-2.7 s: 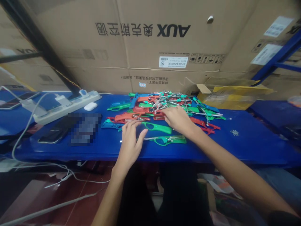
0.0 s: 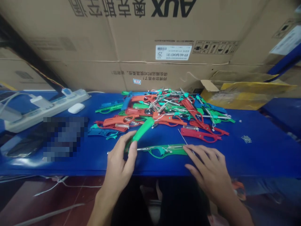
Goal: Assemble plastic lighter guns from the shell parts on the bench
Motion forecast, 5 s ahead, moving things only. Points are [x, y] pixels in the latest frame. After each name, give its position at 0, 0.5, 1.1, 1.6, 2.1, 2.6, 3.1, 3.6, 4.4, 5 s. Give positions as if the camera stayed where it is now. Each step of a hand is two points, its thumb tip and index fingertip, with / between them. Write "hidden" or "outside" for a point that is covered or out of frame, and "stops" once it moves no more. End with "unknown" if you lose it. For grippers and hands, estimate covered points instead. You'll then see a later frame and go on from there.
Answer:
green plastic lighter shell half: [141, 131] [147, 134] [145, 134] [166, 151] [167, 148] [166, 146] [166, 147] [166, 149] stops
left hand: [134, 144]/[136, 133] [140, 144]/[142, 134] [141, 146]/[135, 130] [158, 161]/[158, 139] [158, 157]/[160, 136] [148, 148]/[152, 143] [149, 150]/[153, 145] [148, 150]/[152, 146] [147, 153]/[150, 149] [147, 154]/[151, 151]
right hand: [187, 163]/[182, 146] [184, 161]/[181, 148] [195, 161]/[189, 147] [181, 166]/[179, 142] [178, 156]/[172, 139] [174, 150]/[169, 141] [174, 151]/[168, 141] [173, 156]/[167, 146] stops

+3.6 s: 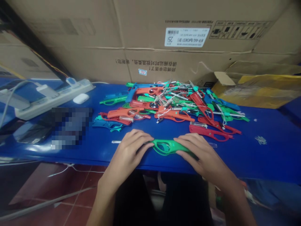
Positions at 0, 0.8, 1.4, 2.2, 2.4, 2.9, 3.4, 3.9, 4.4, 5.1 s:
left hand: [153, 145]/[157, 141] [151, 148]/[154, 144] [151, 148]/[155, 146] [154, 154]/[160, 142] [155, 154]/[159, 145] [153, 153]/[156, 147] [154, 150]/[157, 146] [158, 152]/[164, 146] [161, 151]/[166, 144] [158, 149]/[163, 146]
right hand: [178, 153]/[172, 142] [178, 153]/[171, 141] [177, 153]/[172, 142] [187, 158]/[176, 150] [189, 162]/[175, 154] [181, 160]/[175, 145] [179, 155]/[175, 150] [178, 156]/[174, 150] [175, 151]/[173, 147] [172, 151]/[168, 149]

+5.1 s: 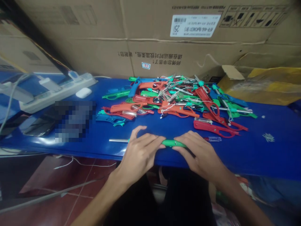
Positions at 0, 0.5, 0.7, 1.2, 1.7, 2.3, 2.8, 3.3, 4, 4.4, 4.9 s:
green plastic lighter shell half: [171, 143] [173, 142] [176, 138] [158, 175] [173, 176] [181, 223] outside [174, 173] [186, 155] [178, 149] [168, 144]
green lighter body with metal nozzle: [167, 144] [168, 142] [169, 137] [153, 163] [176, 168] [185, 214] [169, 208] [162, 166] [176, 152] [171, 148] [162, 144]
left hand: [162, 144]/[167, 141] [143, 143]/[147, 138] [151, 161]/[159, 155] [149, 141]/[161, 135] [183, 171]/[188, 159] [198, 216]/[201, 179] [153, 181]/[185, 170] [155, 155]/[159, 146] [176, 184]/[183, 170] [170, 157]/[177, 145] [160, 150]/[167, 142]
right hand: [176, 146]/[172, 144] [178, 137]/[182, 146] [182, 132]/[190, 145] [166, 171]/[162, 174] [188, 138]/[178, 135] [197, 198]/[184, 196] [218, 205]/[189, 160] [184, 180]/[179, 171] [203, 155]/[195, 149] [226, 150]/[227, 143] [269, 139]/[271, 139]

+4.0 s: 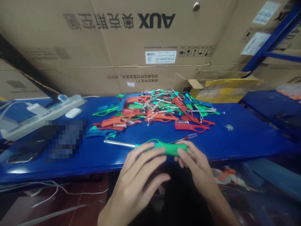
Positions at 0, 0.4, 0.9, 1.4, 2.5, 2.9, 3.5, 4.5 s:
green plastic lighter shell half: [167, 149] [163, 147] [155, 145] stops
green lighter body with metal nozzle: [160, 148] [157, 148] [150, 146] stops
left hand: [161, 172]/[164, 159] [157, 155]/[162, 144] [149, 152]/[154, 143] [152, 155]/[155, 145] stops
right hand: [179, 147]/[176, 144] [196, 141]/[198, 136] [229, 128]/[231, 129] [228, 128]/[229, 132] [230, 125]/[234, 125] [185, 136]/[183, 135] [175, 138]/[173, 139] [173, 142]/[168, 143]

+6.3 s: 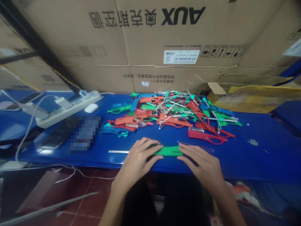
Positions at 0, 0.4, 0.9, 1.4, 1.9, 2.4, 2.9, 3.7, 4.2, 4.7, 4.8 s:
green plastic lighter shell half: [166, 151] [166, 149] [164, 146] stops
green lighter body with metal nozzle: [161, 152] [161, 150] [159, 147] [157, 148] stops
small screwdriver with clear purple handle: [206, 149] [201, 147] [195, 144] [210, 138] [202, 140] [198, 138] [197, 139] [190, 133] [191, 130] stops
left hand: [162, 157]/[165, 147] [162, 156]/[164, 146] [161, 152]/[163, 142] [183, 155]/[178, 142] [181, 153]/[179, 143] stops
right hand: [180, 156]/[177, 150] [177, 156]/[176, 145] [198, 149]/[196, 143] [202, 134]/[204, 136] [201, 136]/[203, 135] [194, 135]/[197, 134] [192, 137]/[195, 135] [189, 136]/[190, 125] [185, 135]/[188, 123] [190, 133]/[183, 124] [191, 134]/[180, 126]

